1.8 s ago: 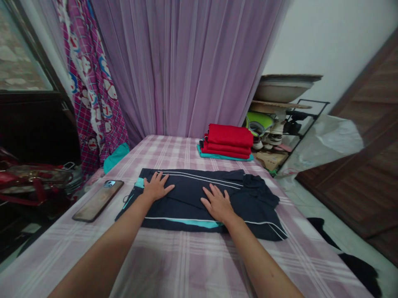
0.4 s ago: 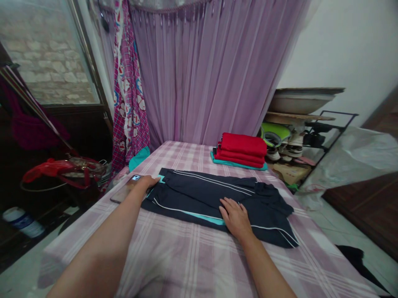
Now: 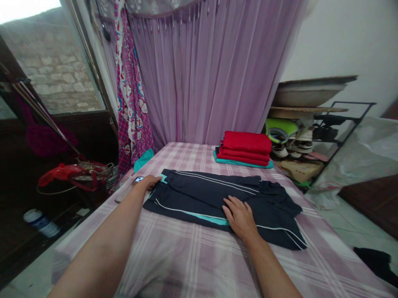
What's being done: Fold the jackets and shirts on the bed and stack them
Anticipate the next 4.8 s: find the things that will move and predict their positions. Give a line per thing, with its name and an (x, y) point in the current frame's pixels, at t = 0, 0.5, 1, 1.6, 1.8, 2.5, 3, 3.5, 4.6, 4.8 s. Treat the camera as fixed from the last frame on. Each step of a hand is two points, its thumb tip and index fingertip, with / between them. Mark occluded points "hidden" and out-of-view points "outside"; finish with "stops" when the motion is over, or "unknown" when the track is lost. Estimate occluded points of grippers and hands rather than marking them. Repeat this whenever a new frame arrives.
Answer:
navy jacket with white piping: (215, 204) (216, 203) (217, 200) (238, 205) (238, 205) (230, 204) (205, 195) (208, 199) (206, 192) (206, 192)
left hand: (163, 178)/(159, 184) (168, 178)/(162, 185) (176, 170)/(171, 170) (234, 186)/(228, 189) (222, 174)/(220, 177) (198, 180)/(192, 180) (178, 187)/(175, 189) (181, 196)/(179, 194) (203, 196)/(202, 186) (198, 196)/(198, 186)
right hand: (225, 207)/(222, 200) (228, 206)/(225, 201) (230, 204)/(227, 198) (249, 200)/(246, 193) (258, 199)/(259, 194) (262, 183)/(257, 176) (226, 171)/(228, 163) (234, 196)/(235, 199) (206, 197)/(207, 187) (217, 199)/(218, 189)

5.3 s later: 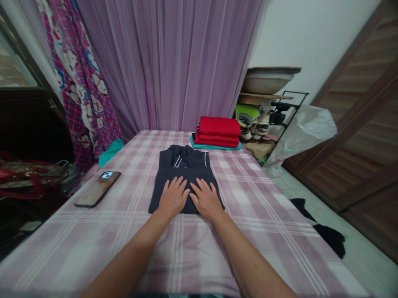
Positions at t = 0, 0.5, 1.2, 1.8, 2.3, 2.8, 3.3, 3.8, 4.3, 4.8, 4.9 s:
left hand: (187, 189)/(188, 180) (171, 207)/(172, 188) (152, 207)/(158, 198) (147, 157)/(146, 157) (163, 167)/(157, 160) (182, 169)/(182, 163) (172, 172)/(172, 165) (166, 170)/(168, 165) (163, 170)/(162, 165) (161, 172)/(157, 169) (161, 172)/(157, 169)
right hand: (191, 192)/(189, 182) (205, 214)/(201, 192) (218, 201)/(214, 195) (218, 156)/(218, 160) (201, 166)/(205, 161) (183, 170)/(184, 164) (195, 174)/(197, 168) (197, 175)/(196, 168) (197, 175)/(197, 169) (211, 171)/(217, 167) (210, 172)/(217, 168)

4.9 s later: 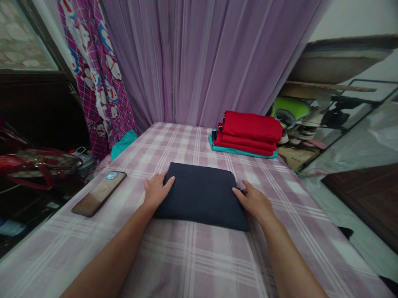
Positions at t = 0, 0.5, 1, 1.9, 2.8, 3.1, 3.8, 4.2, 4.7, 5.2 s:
navy jacket with white piping: (201, 195) (201, 195) (214, 182) (245, 162) (246, 166) (246, 166) (246, 166) (246, 166) (243, 164) (230, 187)
left hand: (171, 178)/(168, 173) (172, 178)/(168, 166) (182, 168)/(181, 152) (209, 180)/(212, 170) (163, 185)/(169, 183) stops
right hand: (234, 187)/(242, 181) (233, 188)/(238, 194) (248, 173)/(249, 172) (252, 174)/(255, 166) (236, 192)/(239, 182) (238, 192)/(240, 184) (239, 192)/(239, 184) (245, 190)/(245, 181) (243, 177)/(242, 171) (242, 166)/(249, 159)

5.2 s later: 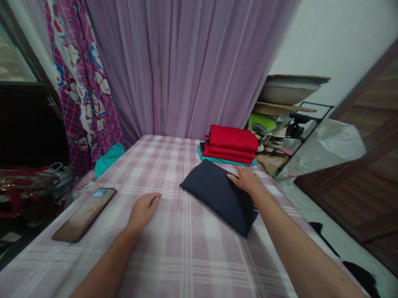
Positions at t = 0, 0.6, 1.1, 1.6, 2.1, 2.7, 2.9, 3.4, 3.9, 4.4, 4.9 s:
navy jacket with white piping: (221, 195) (211, 220) (199, 231) (198, 230) (186, 115) (188, 161) (180, 90) (165, 150) stops
red jacket with white collar: (233, 138) (233, 138) (233, 138) (233, 138) (233, 138) (233, 138) (233, 138) (233, 138) (229, 136) (224, 143) (214, 184)
left hand: (158, 198)/(161, 197) (127, 186)/(131, 182) (128, 185)/(133, 183) (130, 185)/(134, 184) (114, 189)/(122, 185) (114, 188)/(124, 185) (115, 188)/(123, 186) (117, 186)/(125, 185) (121, 184)/(128, 185) stops
right hand: (229, 174)/(235, 168) (207, 195)/(199, 195) (227, 180)/(230, 174) (214, 182)/(216, 183) (203, 85)/(206, 90) (184, 118)/(189, 121) (198, 59)/(201, 59) (178, 170)/(174, 167) (229, 146)/(229, 141) (217, 154)/(218, 155) (213, 169)/(213, 167)

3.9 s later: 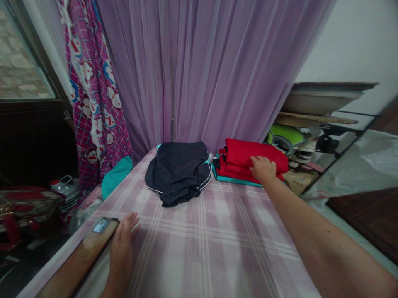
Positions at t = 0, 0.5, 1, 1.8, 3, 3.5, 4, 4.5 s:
red jacket with white collar: (254, 156) (252, 168) (240, 220) (220, 267) hidden (179, 151) (183, 156) (183, 156)
red jacket with white collar: (244, 171) (244, 171) (244, 171) (244, 171) (244, 171) (244, 171) (253, 165) (251, 176)
right hand: (251, 166)/(251, 159) (240, 177)/(240, 178) (234, 195)/(232, 190) (229, 212)/(230, 198) unknown

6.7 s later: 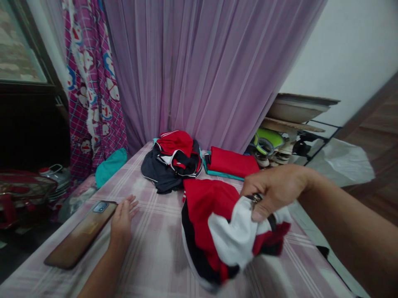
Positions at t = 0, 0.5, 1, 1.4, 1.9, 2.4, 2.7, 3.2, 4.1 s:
navy jacket with white piping: (162, 174) (162, 174) (162, 174) (162, 174) (160, 168) (174, 168) (180, 167) (174, 168) (174, 168)
red jacket with white collar: (224, 228) (203, 103) (175, 150) (177, 151) (176, 152) (166, 149) stops
red jacket with white collar: (233, 163) (233, 163) (233, 163) (233, 160) (237, 160) (240, 159) (239, 177) (241, 193) (248, 235)
left hand: (127, 199)/(131, 198) (127, 199)/(132, 199) (127, 200)/(132, 199) (137, 201)/(134, 197) (185, 189)/(192, 171) (157, 167)/(165, 165) (156, 181)/(165, 170) (154, 205)/(153, 195) (155, 201)/(155, 194)
right hand: (246, 221)/(244, 220) outside/(229, 1) (191, 180)/(188, 170) (226, 172)/(226, 165) (227, 169)/(226, 169) (234, 163)/(232, 161) (228, 197)/(224, 201) (219, 184)/(219, 178) (223, 191)/(221, 189)

